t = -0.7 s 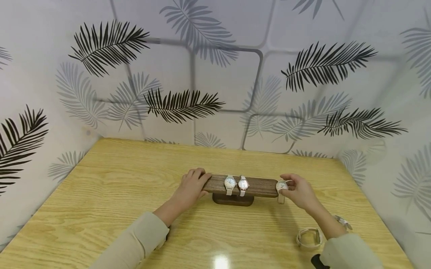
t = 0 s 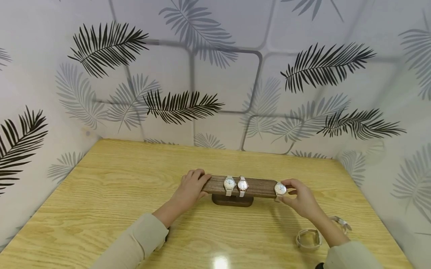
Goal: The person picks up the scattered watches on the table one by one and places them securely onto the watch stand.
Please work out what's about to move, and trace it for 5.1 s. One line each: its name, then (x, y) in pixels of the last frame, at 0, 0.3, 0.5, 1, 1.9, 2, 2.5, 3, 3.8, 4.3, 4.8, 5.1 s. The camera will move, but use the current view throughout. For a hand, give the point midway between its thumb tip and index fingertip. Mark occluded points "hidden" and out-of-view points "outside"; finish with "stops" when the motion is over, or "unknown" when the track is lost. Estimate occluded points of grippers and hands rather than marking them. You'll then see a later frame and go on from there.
cream watch with round dial: (280, 190) (280, 190) (280, 189) (278, 188) (270, 186) (270, 186) (270, 187) (271, 187) (268, 187) (265, 187) (261, 186) (258, 187)
right hand: (276, 185) (275, 186) (274, 185) (273, 185) (266, 184) (266, 184) (266, 184) (266, 185) (263, 185) (260, 184) (256, 184) (254, 184)

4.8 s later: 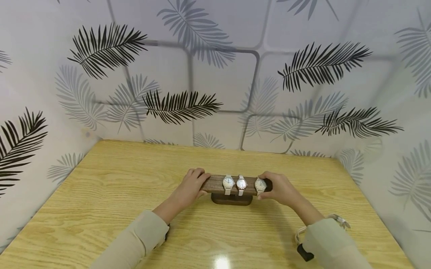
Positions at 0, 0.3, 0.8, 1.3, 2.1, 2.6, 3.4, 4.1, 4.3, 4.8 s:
cream watch with round dial: (298, 236) (298, 236) (298, 236) (298, 236) (298, 236) (298, 236) (298, 236) (303, 230) (301, 225) (287, 215)
right hand: (255, 183) (253, 183) (250, 183) (249, 183) (262, 183) (281, 203) (303, 226) (303, 223) (299, 218) (285, 209)

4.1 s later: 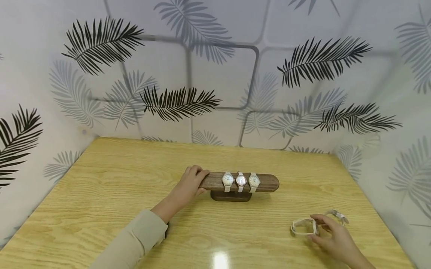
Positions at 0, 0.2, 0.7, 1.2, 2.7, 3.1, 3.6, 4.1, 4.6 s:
cream watch with round dial: (304, 227) (303, 223) (289, 213) (286, 199) (276, 183) (275, 182) (272, 182) stops
right hand: (302, 219) (298, 215) (284, 206) (280, 192) (270, 180) (269, 180) (266, 181) stops

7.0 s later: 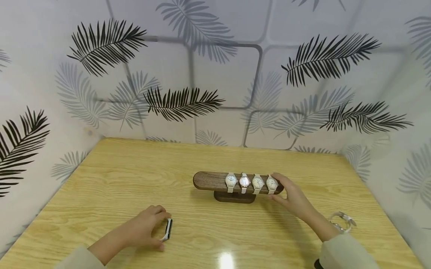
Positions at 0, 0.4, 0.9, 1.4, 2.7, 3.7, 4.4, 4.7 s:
black fitness band with white strap: (168, 229) (170, 228) (179, 222) (184, 214) (187, 196) (191, 179) (205, 180) (210, 181)
left hand: (174, 223) (175, 222) (183, 217) (190, 209) (193, 191) (196, 176) (209, 177) (214, 178)

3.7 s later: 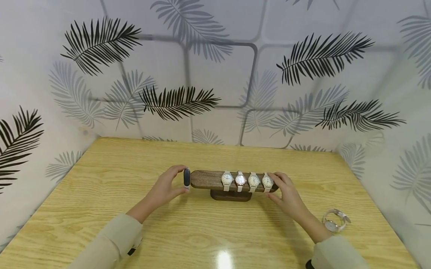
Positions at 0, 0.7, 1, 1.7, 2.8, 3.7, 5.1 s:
black fitness band with white strap: (187, 178) (201, 179) (207, 180) (215, 180) stops
silver watch with white dial: (335, 221) (335, 221) (335, 221) (335, 221) hidden (330, 219) (265, 214)
left hand: (192, 175) (205, 176) (210, 177) (217, 177) (201, 176) (199, 175) (196, 179)
right hand: (264, 179) (264, 179) (264, 179) (264, 179) (302, 194) (323, 217) (264, 204)

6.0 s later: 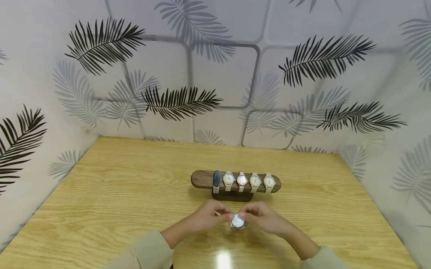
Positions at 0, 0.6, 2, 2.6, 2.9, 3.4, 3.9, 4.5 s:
silver watch with white dial: (237, 221) (233, 213) (189, 189) (185, 185) (187, 178) (193, 176) stops
left hand: (234, 210) (228, 205) (189, 185) (185, 181) (186, 176) (192, 174) (194, 170) (197, 174)
right hand: (237, 211) (240, 199) (264, 178) stops

